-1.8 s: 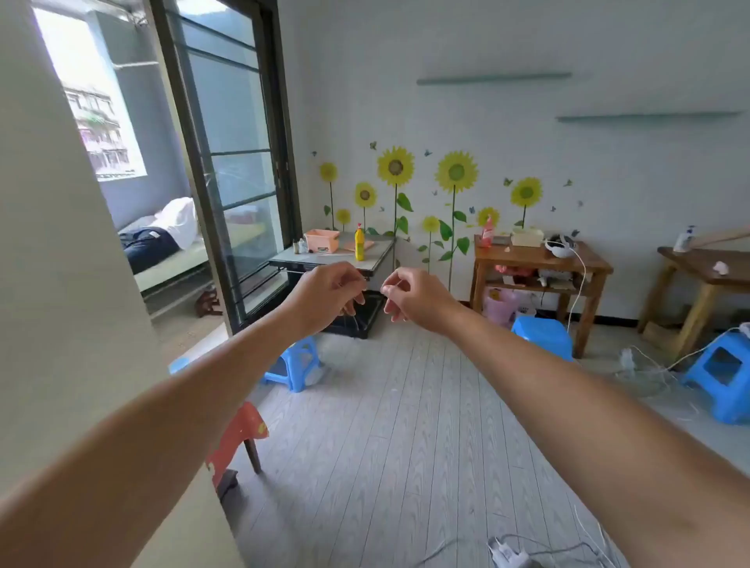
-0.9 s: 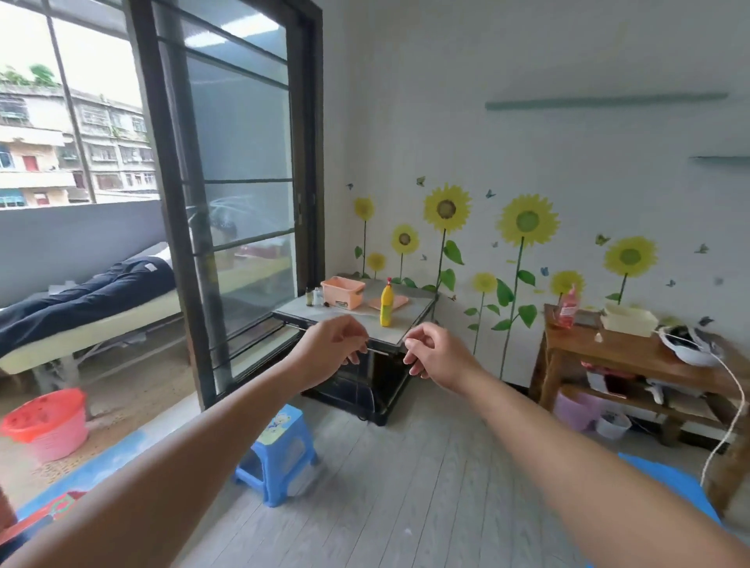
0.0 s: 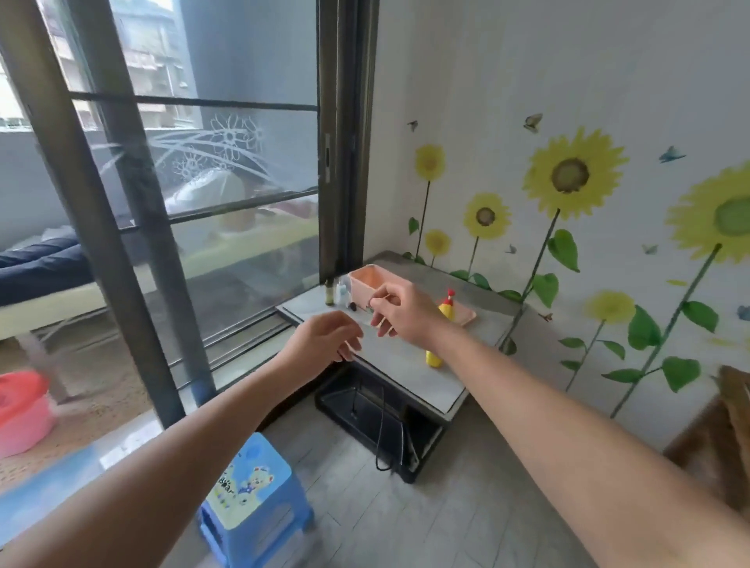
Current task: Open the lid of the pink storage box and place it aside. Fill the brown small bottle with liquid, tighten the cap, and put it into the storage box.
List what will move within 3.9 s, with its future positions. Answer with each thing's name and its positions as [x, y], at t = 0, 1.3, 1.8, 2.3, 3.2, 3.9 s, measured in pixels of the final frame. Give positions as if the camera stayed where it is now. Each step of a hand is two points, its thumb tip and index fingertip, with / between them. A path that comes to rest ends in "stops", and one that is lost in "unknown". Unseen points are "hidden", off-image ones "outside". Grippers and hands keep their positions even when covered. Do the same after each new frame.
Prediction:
left hand: [350, 332]/[358, 341] [377, 233]/[378, 235] [385, 277]/[387, 276] [364, 294]/[371, 282] [342, 287]/[344, 278] [333, 288]/[334, 286]
right hand: [375, 300]/[371, 308] [382, 240]/[378, 244] [392, 281]/[391, 282] [374, 303]/[380, 292] [365, 301]/[366, 295] [389, 290]/[388, 285]

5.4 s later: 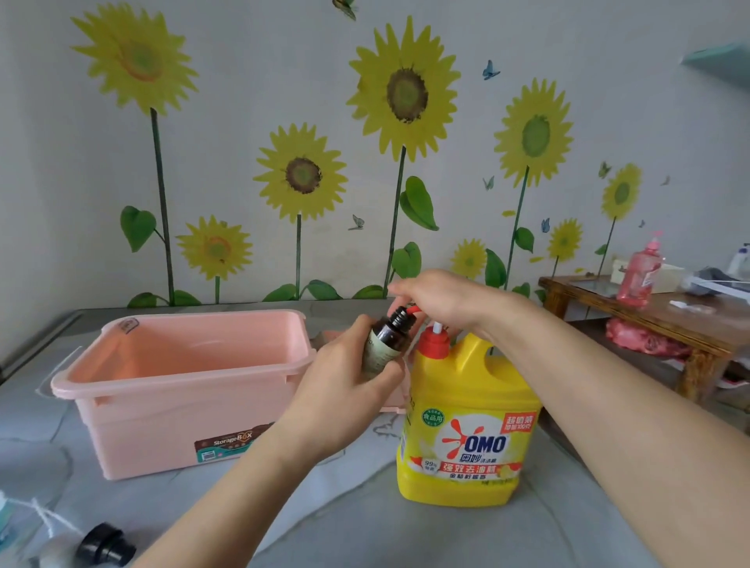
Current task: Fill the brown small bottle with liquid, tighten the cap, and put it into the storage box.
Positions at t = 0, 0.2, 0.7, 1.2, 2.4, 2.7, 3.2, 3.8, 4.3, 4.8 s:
right hand: [391, 288]/[393, 318] [403, 301]/[391, 327] [375, 279]/[383, 323] [373, 266]/[388, 305] [369, 272]/[378, 316] [372, 272]/[377, 315] [370, 263]/[382, 308] [371, 274]/[379, 313] [373, 266]/[380, 307] [375, 263]/[375, 301]

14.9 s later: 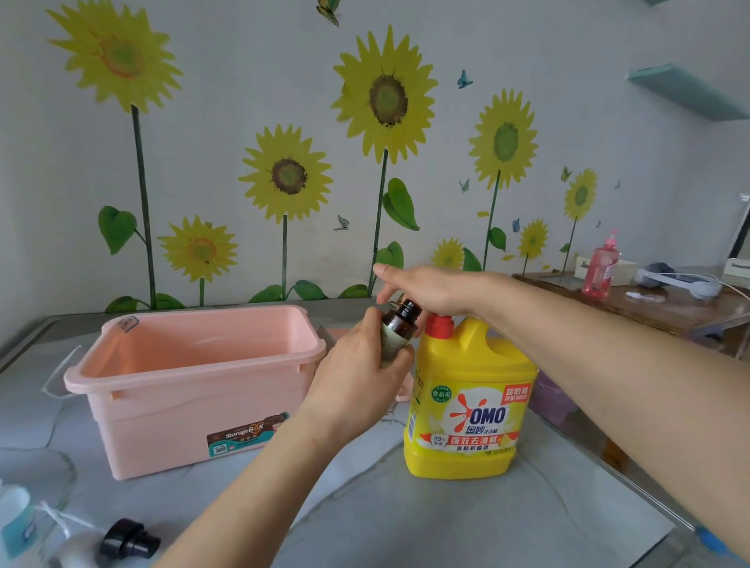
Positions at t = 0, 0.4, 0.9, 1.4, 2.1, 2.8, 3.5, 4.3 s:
right hand: [374, 263]/[376, 304] [376, 263]/[378, 304] [381, 247]/[377, 290] [376, 257]/[377, 297] [383, 253]/[380, 295] [379, 266]/[379, 298] [381, 270]/[381, 295] [379, 279]/[378, 301]

